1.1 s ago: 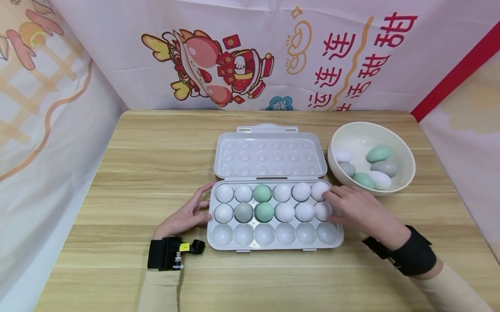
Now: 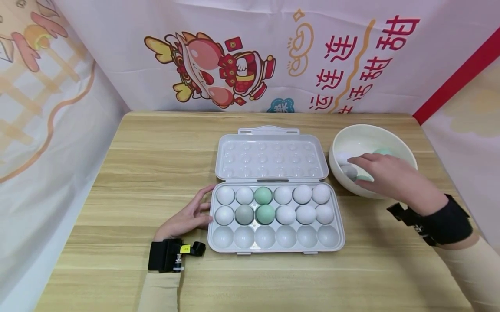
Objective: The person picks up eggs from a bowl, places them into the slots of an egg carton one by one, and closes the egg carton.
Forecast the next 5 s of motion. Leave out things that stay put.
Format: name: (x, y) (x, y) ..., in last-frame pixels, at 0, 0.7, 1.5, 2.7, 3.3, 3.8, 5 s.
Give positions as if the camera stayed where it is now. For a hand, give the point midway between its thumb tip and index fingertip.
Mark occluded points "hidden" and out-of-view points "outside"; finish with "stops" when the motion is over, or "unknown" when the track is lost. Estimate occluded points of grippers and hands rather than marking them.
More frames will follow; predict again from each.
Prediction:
white egg: (344, 159) (344, 159) (343, 155) (350, 152) (347, 160) (343, 168) (296, 199)
right hand: (347, 174) (346, 161) (335, 158) (345, 155) (344, 164) (341, 169) (296, 201)

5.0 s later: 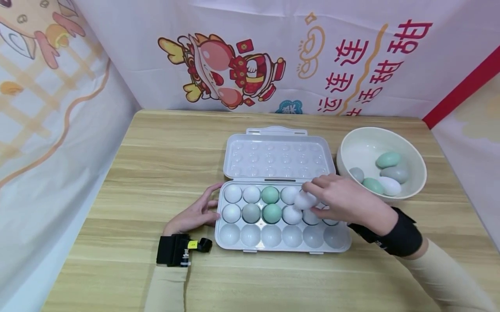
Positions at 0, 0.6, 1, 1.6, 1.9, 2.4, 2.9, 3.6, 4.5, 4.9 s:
white egg: (305, 199) (263, 226) (235, 232) (225, 231) (225, 232) (224, 232) (226, 233) stops
right hand: (304, 202) (264, 224) (236, 232) (224, 236) (223, 237) (220, 237) (226, 233) (247, 207) (304, 174) (334, 168)

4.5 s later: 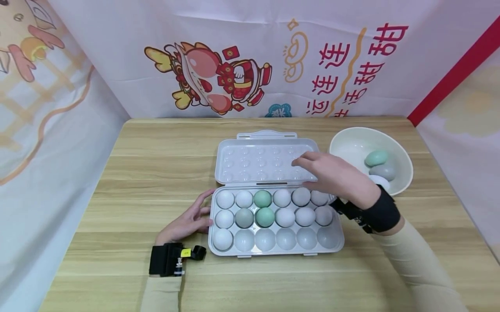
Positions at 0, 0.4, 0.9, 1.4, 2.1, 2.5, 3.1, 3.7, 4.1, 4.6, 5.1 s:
gray egg: (346, 174) (346, 174) (346, 174) (346, 174) (344, 173) (346, 171) (351, 166) (358, 163) (357, 165) (358, 167) (354, 173)
right hand: (294, 175) (323, 168) (342, 166) (339, 168) (338, 173) (338, 174) (344, 167) (351, 164) (351, 167) (352, 171) (348, 176)

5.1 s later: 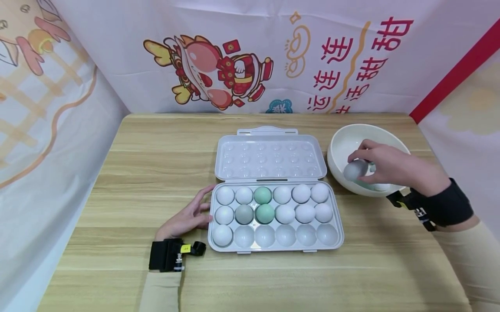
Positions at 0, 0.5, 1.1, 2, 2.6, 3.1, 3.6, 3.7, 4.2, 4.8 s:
gray egg: (355, 170) (341, 182) (320, 199) (275, 230) (243, 235) (239, 237) (240, 238) stops
right hand: (349, 174) (335, 186) (316, 201) (275, 227) (241, 230) (238, 230) (238, 232) (239, 232) (248, 222) (286, 195)

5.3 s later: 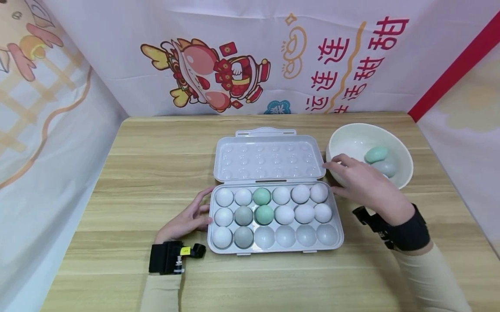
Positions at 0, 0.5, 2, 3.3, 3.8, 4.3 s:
green egg: hidden hidden (365, 180) (357, 168) (337, 183) (304, 212)
right hand: (323, 179) (340, 171) (349, 177) (347, 173) (329, 188) (302, 212)

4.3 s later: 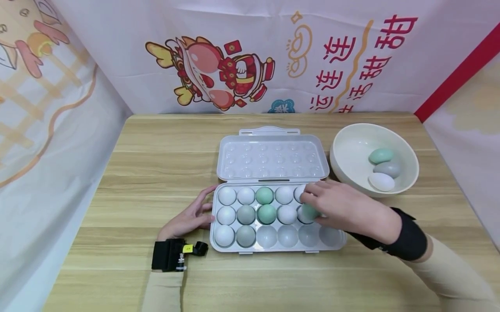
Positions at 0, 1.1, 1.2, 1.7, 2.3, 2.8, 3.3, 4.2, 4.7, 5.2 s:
green egg: (308, 212) (263, 237) stops
right hand: (306, 213) (258, 230) (258, 229) (265, 235) (299, 197) (337, 175) (357, 172) (370, 172) stops

